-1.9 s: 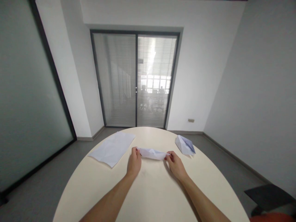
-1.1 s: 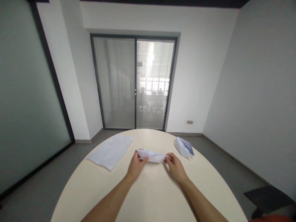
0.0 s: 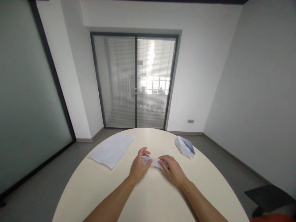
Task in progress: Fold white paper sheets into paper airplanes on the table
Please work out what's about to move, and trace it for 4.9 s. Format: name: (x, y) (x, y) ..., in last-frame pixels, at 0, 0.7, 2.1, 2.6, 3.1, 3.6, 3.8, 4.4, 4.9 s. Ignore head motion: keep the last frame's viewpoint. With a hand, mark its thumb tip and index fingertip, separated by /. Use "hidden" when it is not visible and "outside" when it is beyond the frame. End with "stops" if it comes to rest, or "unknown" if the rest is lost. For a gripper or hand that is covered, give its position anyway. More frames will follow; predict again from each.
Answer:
small folded white paper boat: (154, 162) (153, 166) (154, 167) (153, 165) (154, 166) (154, 163) (155, 160) (164, 153) (170, 151)
left hand: (149, 160)/(147, 149) (152, 165)/(155, 164) (153, 171)/(153, 161) (153, 167)/(148, 157) (147, 164)/(148, 158) (149, 164)/(146, 155) (148, 165)/(146, 155) (148, 165)/(145, 157) (147, 165)/(145, 158)
right hand: (160, 161)/(158, 161) (156, 172)/(150, 164) (160, 171)/(157, 170) (160, 171)/(156, 170) (160, 172)/(156, 169) (160, 171)/(156, 163) (162, 169)/(158, 161) (174, 162)/(168, 156) (179, 158)/(177, 158)

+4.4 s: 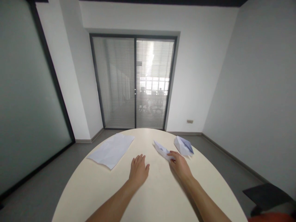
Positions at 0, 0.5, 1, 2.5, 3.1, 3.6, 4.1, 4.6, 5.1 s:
small folded white paper boat: (163, 152) (169, 150) (173, 148) (175, 146) stops
creased white paper sheet: (112, 150) (112, 150) (112, 150) (112, 150) (126, 152) (141, 154) (151, 166) (156, 168) (156, 170)
left hand: (147, 164)/(145, 156) (146, 164)/(144, 157) (146, 164)/(144, 157) (141, 160)/(139, 152) (145, 163)/(144, 157) (147, 164)/(146, 157) (154, 168)/(154, 172) (151, 167)/(155, 163) (151, 167)/(149, 158)
right hand: (173, 161)/(167, 155) (178, 157)/(176, 157) (179, 156)/(177, 152) (171, 159)/(168, 158) (174, 158)/(172, 150) (166, 161)/(163, 153) (159, 165)/(159, 164) (153, 168)/(151, 159) (157, 166)/(158, 157)

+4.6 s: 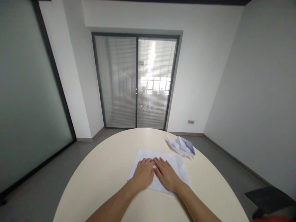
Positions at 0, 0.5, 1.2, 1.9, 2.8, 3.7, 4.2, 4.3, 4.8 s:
creased white paper sheet: (158, 170) (158, 172) (157, 172) (152, 173) (154, 171) (152, 169) stops
left hand: (152, 168)/(156, 164) (153, 168)/(150, 159) (150, 166)/(146, 156) (147, 165)/(139, 159) (151, 167)/(148, 157) (149, 174)/(149, 162) (148, 171)/(148, 160) stops
right hand: (155, 169)/(153, 160) (159, 167)/(159, 158) (162, 166)/(164, 157) (161, 164)/(160, 158) (159, 169)/(159, 159) (156, 175)/(157, 160) (157, 172)/(157, 160) (157, 172)/(157, 160) (158, 169)/(157, 161)

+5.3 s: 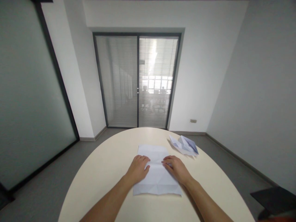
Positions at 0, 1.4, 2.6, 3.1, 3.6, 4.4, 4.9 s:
creased white paper sheet: (156, 167) (154, 160) (159, 171) (158, 170) (159, 172) (160, 177) (158, 175)
left hand: (148, 166)/(151, 162) (140, 154)/(144, 153) (153, 176)/(156, 162) (156, 175)/(153, 160) (152, 171)/(150, 164) (154, 176)/(158, 162) (150, 169)/(155, 160)
right hand: (164, 163)/(161, 163) (170, 156)/(169, 156) (167, 163)/(161, 157) (164, 166)/(165, 157) (168, 165)/(170, 156) (163, 169)/(163, 157) (167, 162)/(162, 160)

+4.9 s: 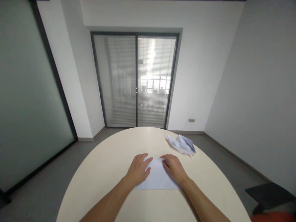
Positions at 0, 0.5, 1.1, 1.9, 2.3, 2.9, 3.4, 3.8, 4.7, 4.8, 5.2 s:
creased white paper sheet: (156, 173) (157, 171) (158, 175) (158, 175) (151, 169) (155, 167) (150, 160) (150, 159) (155, 146) (154, 144) (153, 153)
left hand: (149, 168)/(153, 159) (148, 167)/(152, 164) (149, 167)/(154, 164) (153, 174)/(155, 164) (152, 170)/(151, 157) (153, 169)/(151, 157) (152, 170)/(149, 157) (152, 169)/(152, 160) (145, 150)/(149, 150) (144, 149)/(148, 151) (141, 148)/(143, 144)
right hand: (165, 161)/(160, 159) (166, 158)/(163, 154) (163, 161)/(158, 160) (168, 161)/(160, 157) (152, 169)/(151, 158) (159, 164)/(162, 154) (156, 168)/(154, 157) (155, 170)/(154, 158) (163, 152)/(173, 141) (164, 152)/(172, 141) (163, 151)/(161, 152)

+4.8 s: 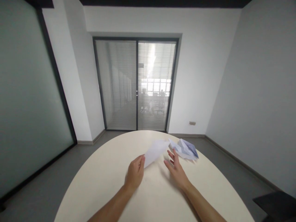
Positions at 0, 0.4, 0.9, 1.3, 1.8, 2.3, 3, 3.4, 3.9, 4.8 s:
creased white paper sheet: (155, 152) (154, 162) (155, 171) (152, 170) (151, 166) (150, 164) (151, 164) (150, 162) (150, 164) (153, 170)
left hand: (144, 157)/(148, 159) (142, 156)/(143, 151) (141, 161)/(136, 147) (148, 173)/(152, 166) (153, 178)/(153, 165) (154, 182)/(152, 166) (152, 177)/(151, 166) (148, 172)/(150, 166) (148, 173)/(151, 163) (155, 182)/(156, 176)
right hand: (166, 161)/(174, 148) (165, 159)/(163, 160) (164, 161)/(164, 160) (158, 170)/(155, 164) (156, 195)/(152, 166) (157, 187)/(154, 166) (160, 182)/(156, 171) (162, 170)/(159, 168) (162, 169)/(160, 170) (160, 177)/(156, 167)

